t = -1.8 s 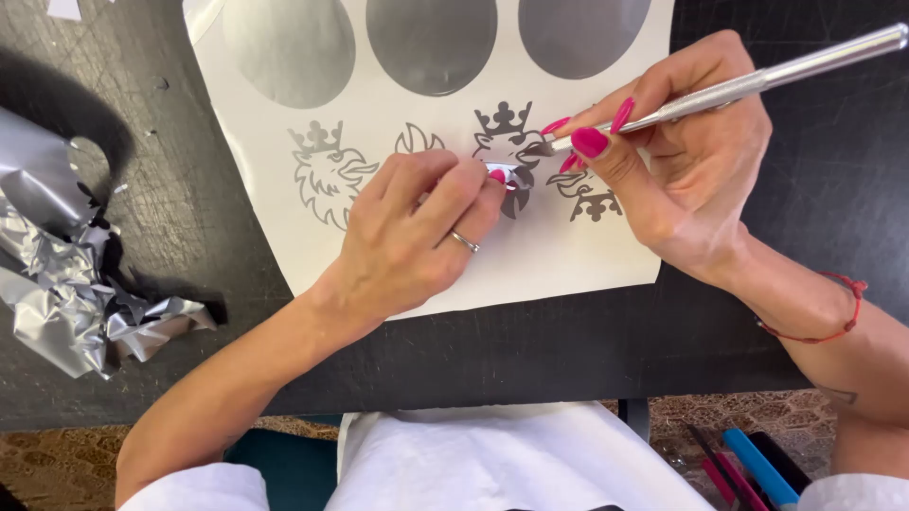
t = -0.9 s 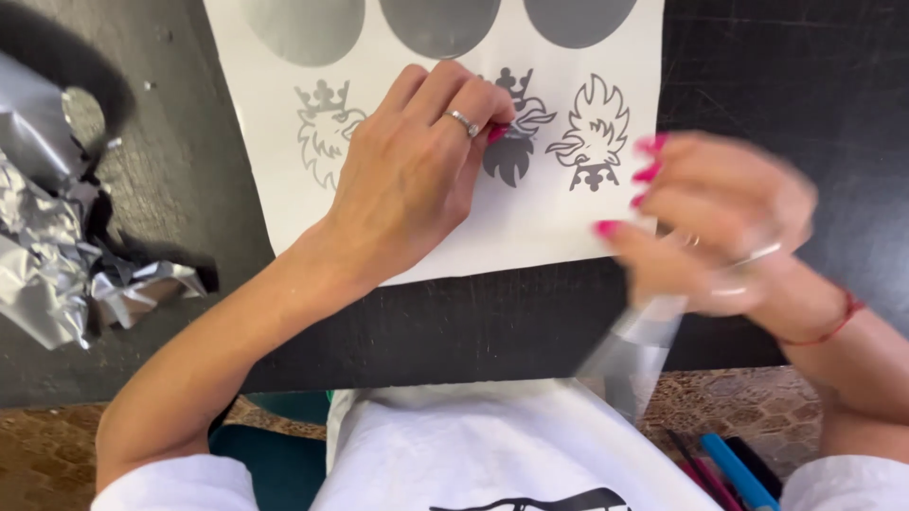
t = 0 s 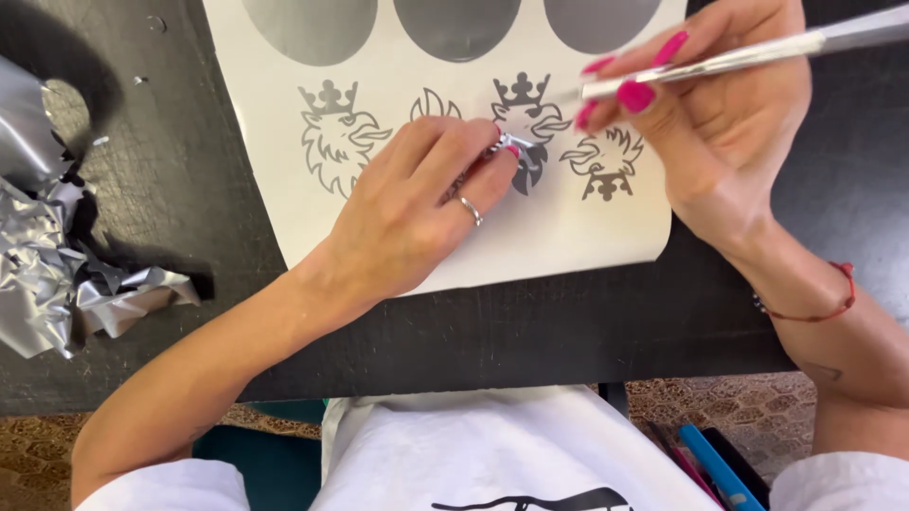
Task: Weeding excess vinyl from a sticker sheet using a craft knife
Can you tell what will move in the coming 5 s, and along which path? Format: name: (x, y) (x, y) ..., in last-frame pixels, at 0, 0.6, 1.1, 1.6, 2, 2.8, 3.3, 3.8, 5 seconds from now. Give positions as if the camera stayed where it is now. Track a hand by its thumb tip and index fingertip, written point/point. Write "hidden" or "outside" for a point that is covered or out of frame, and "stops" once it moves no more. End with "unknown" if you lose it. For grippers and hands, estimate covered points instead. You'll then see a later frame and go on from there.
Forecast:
silver craft knife: (739, 58) (697, 87) (697, 88) (702, 87) (705, 89) (715, 87) (718, 83) (721, 80) (726, 75)
left hand: (486, 150)/(500, 154) (497, 152)/(500, 154) (497, 156)/(505, 156) (497, 159)/(504, 160) (496, 156)/(504, 157) (494, 154)/(506, 155) (511, 160)/(499, 172) (520, 166)/(496, 180) (521, 176)/(507, 186)
right hand: (627, 82)/(685, 51) (598, 110)/(635, 104) (599, 113)/(635, 106) (595, 114)/(648, 98) (594, 114)/(648, 98) (597, 114)/(646, 101) (596, 113)/(651, 92) (598, 112)/(651, 92) (608, 102)/(660, 92)

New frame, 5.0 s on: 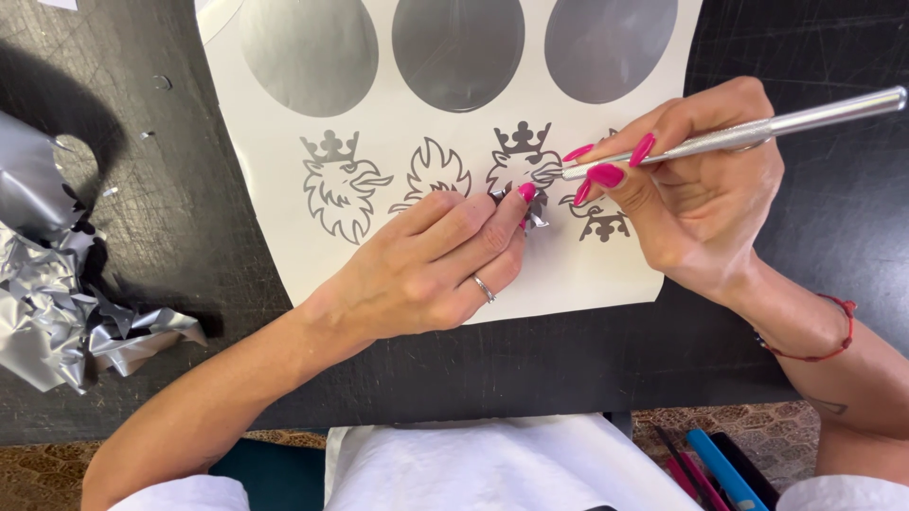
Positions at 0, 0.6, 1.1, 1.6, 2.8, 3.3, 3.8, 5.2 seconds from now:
silver craft knife: (721, 139) (718, 142) (734, 140) (618, 268) (654, 250) (632, 269) (630, 267) (580, 295)
small silver vinyl scrap: (535, 210) (534, 210) (534, 210) (508, 220) (522, 225) (523, 224) (529, 224) (505, 228)
left hand: (518, 229)/(504, 237) (516, 222)/(511, 224) (512, 219)/(506, 229) (490, 231)/(485, 245) (491, 226)/(502, 231) (461, 201)/(508, 195) (494, 189)/(515, 189) (473, 188)/(499, 197)
right hand: (604, 158)/(655, 150) (598, 160)/(641, 160) (620, 154)/(672, 144) (566, 307)/(592, 253) (608, 261)/(609, 238) (586, 283)/(590, 256) (589, 262)/(599, 252) (534, 336)/(560, 267)

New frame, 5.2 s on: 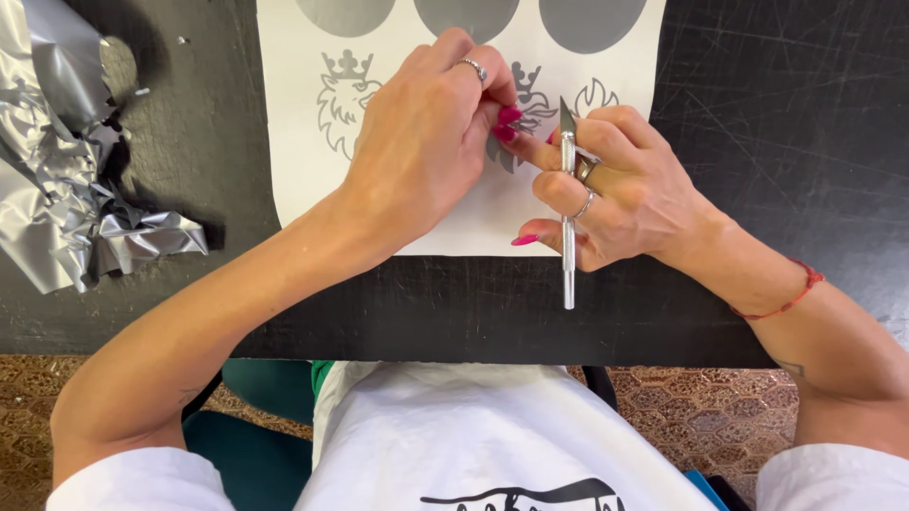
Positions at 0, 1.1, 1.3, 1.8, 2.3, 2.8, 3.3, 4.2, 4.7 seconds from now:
silver craft knife: (568, 203) (631, 135) (626, 141) (620, 150) (613, 156) (615, 151) (626, 150) (655, 130) (643, 130)
small silver vinyl scrap: (503, 142) (500, 120) (492, 116) (492, 114) (494, 115) (499, 123) (511, 116) (523, 107) (521, 109)
left hand: (476, 101)/(498, 110) (482, 144)/(487, 125) (485, 140)/(486, 118) (487, 141)/(487, 112) (486, 139)/(488, 113) (487, 141)/(482, 113) (485, 107)/(493, 109) (495, 107)/(506, 103) (489, 103)/(502, 100)
right hand: (524, 238)/(551, 181) (544, 115)/(563, 121) (556, 122)/(568, 130) (549, 119)/(565, 137) (539, 119)/(561, 135) (539, 124)/(560, 132) (547, 122)/(569, 126) (568, 112)/(593, 109) (560, 112)/(578, 111)

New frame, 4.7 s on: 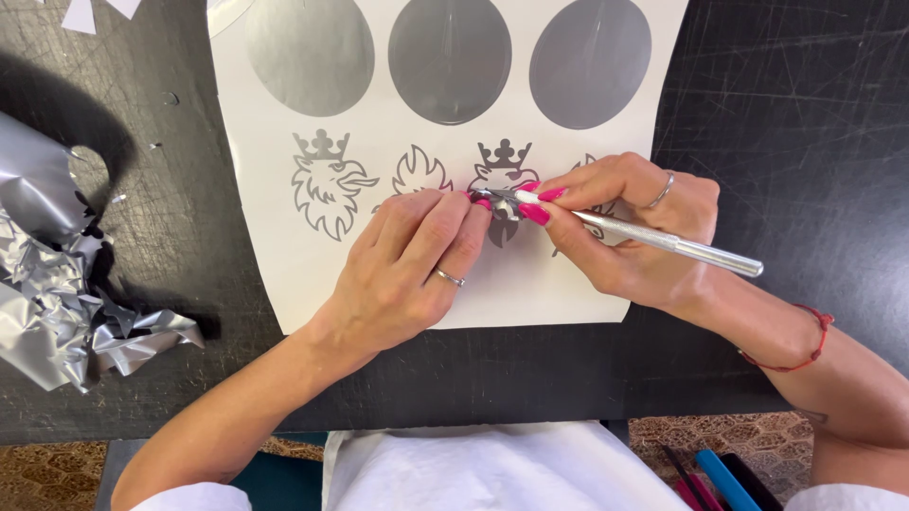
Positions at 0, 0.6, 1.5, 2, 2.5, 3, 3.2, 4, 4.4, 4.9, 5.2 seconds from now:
silver craft knife: (629, 230) (623, 226) (638, 223) (626, 235) (619, 231) (634, 233) (634, 234) (644, 238) (638, 244) (587, 273) (523, 305)
small silver vinyl scrap: (498, 209) (502, 211) (494, 228) (491, 231) (492, 233) (494, 235) (494, 234) (485, 235) (485, 238) (290, 284) (367, 290)
left hand: (464, 202)/(477, 203) (469, 207)/(481, 204) (464, 238)/(473, 245) (469, 248)/(480, 255) (472, 249)/(479, 258) (487, 250)/(482, 260) (487, 249)/(483, 253) (443, 235)/(453, 239) (449, 232)/(455, 239) (268, 290)/(254, 281) (324, 292)/(320, 297)
right hand: (541, 206)/(559, 207) (537, 203)/(555, 199) (549, 202)/(565, 203) (538, 216)/(551, 210) (532, 213)/(550, 209) (542, 209)/(561, 210) (540, 212)/(560, 215) (550, 215)/(568, 225) (546, 221)/(567, 230) (539, 280)/(538, 246) (462, 329)/(515, 289)

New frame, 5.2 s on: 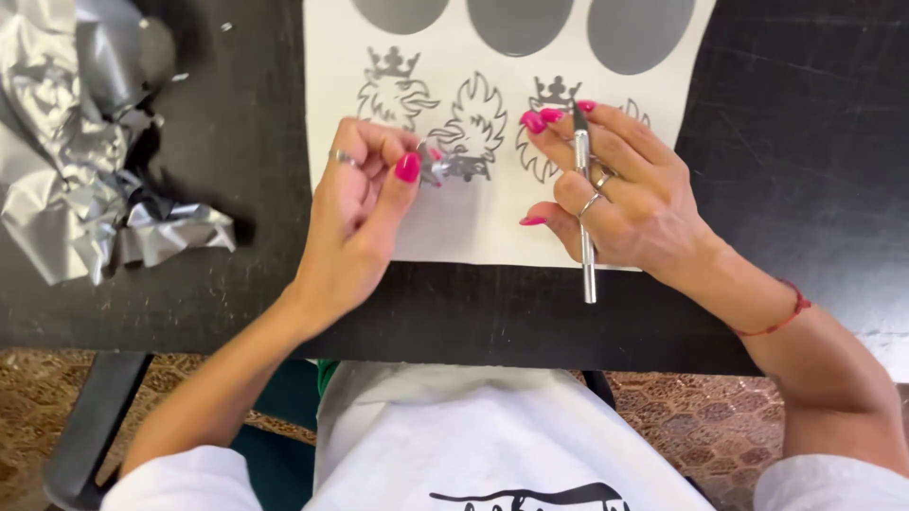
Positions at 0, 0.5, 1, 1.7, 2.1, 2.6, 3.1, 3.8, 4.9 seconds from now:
silver craft knife: (584, 202) (569, 208) (706, 197) (744, 48) (729, 47) (714, 61) (721, 49) (739, 44) (741, 54)
white sticker sheet with griffin decals: (500, 85) (487, 105) (490, 114) (511, 78) stops
small silver vinyl scrap: (447, 165) (117, 126) hidden hidden hidden hidden hidden hidden hidden
left hand: (408, 160)/(401, 169) (63, 121)/(54, 132) (328, 320)/(342, 320) (554, 197)/(564, 126) (558, 199)/(556, 127) (557, 198)/(556, 127) (553, 203)/(555, 127) (550, 198)/(560, 105) (542, 166)/(579, 87)
right hand: (527, 218)/(572, 193) (496, 220)/(553, 212) (738, 199)/(694, 114) (658, 52)/(689, 39) (645, 65)/(693, 51) (636, 69)/(673, 70) (638, 65)/(690, 48) (641, 63)/(696, 49) (635, 74)/(673, 71)

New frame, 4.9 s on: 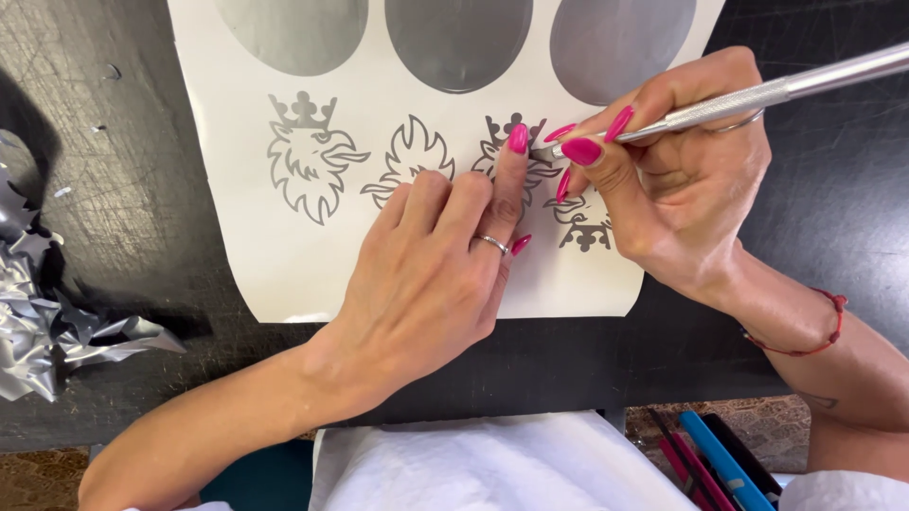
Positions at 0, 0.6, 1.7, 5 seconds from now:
silver craft knife: (721, 106) (719, 107) (736, 105) (776, 82)
left hand: (488, 231)/(516, 145) (460, 237)/(479, 205) (446, 246)/(464, 232) outside
right hand: (582, 133)/(632, 124) (579, 129)/(650, 110) (581, 133)/(643, 121) (637, 59)/(695, 64)

